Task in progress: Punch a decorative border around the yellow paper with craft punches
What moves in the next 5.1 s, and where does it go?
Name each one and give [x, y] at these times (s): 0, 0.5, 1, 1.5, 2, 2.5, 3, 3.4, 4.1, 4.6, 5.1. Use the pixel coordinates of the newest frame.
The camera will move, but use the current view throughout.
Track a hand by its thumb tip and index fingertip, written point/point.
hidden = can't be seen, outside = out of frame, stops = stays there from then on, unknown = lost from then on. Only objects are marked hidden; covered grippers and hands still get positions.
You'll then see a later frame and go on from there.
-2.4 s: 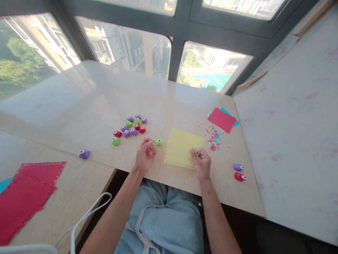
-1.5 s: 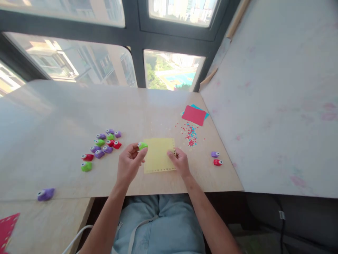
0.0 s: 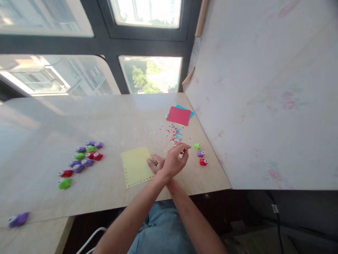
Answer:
yellow paper sheet: [137, 167] [140, 165] stops
purple craft punch: [78, 168] [78, 168] [78, 168] [83, 171] [95, 171] [113, 174] stops
left hand: [186, 151]/[191, 149] [117, 165]/[121, 163] unknown
right hand: [148, 161]/[147, 164] [149, 161]/[150, 164] [149, 162]/[152, 165] [149, 162]/[153, 165] [149, 161]/[153, 164] [150, 161]/[154, 163] [150, 160]/[154, 163] [151, 161]/[154, 162] [151, 161]/[153, 159] [151, 160]/[152, 159] [157, 158]/[157, 152]

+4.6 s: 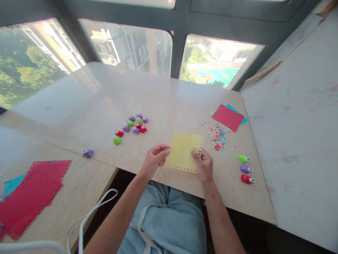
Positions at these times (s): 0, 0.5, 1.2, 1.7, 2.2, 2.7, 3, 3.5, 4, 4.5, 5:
purple craft punch: [156, 150] [156, 150] [156, 150] [156, 150] [156, 148] [159, 148] [160, 147] [162, 142] stops
left hand: [170, 152]/[169, 150] [168, 151]/[166, 152] [187, 166]/[184, 166] [154, 152]/[153, 144] [159, 149]/[157, 142] [159, 154]/[164, 142] [157, 147]/[164, 145] [160, 144]/[162, 141] [163, 145]/[164, 141] stops
right hand: [193, 152]/[192, 151] [201, 152]/[200, 146] [197, 152]/[194, 145] [197, 155]/[194, 150] [192, 157]/[189, 151] [192, 157]/[189, 152] stops

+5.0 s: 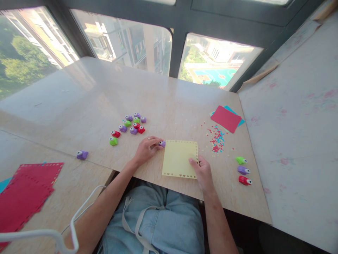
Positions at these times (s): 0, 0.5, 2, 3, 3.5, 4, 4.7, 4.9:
right hand: [190, 158]/[188, 156] [189, 159]/[187, 156] [187, 158]/[184, 156] [185, 156]/[182, 155] [185, 158]/[182, 157] [185, 158]/[181, 160] [185, 157]/[181, 157] [185, 157]/[181, 156]

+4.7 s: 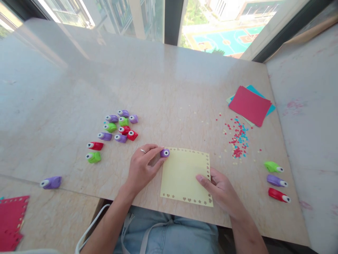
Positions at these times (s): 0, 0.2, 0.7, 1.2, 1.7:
left hand: [163, 157]/[164, 149] [163, 157]/[164, 149] [164, 157]/[164, 150] [164, 158]/[165, 150] [156, 155]/[154, 155]
right hand: [198, 176]/[191, 169] [199, 176]/[191, 167] [199, 177]/[191, 166] [200, 177]/[191, 166] [203, 166]/[198, 161]

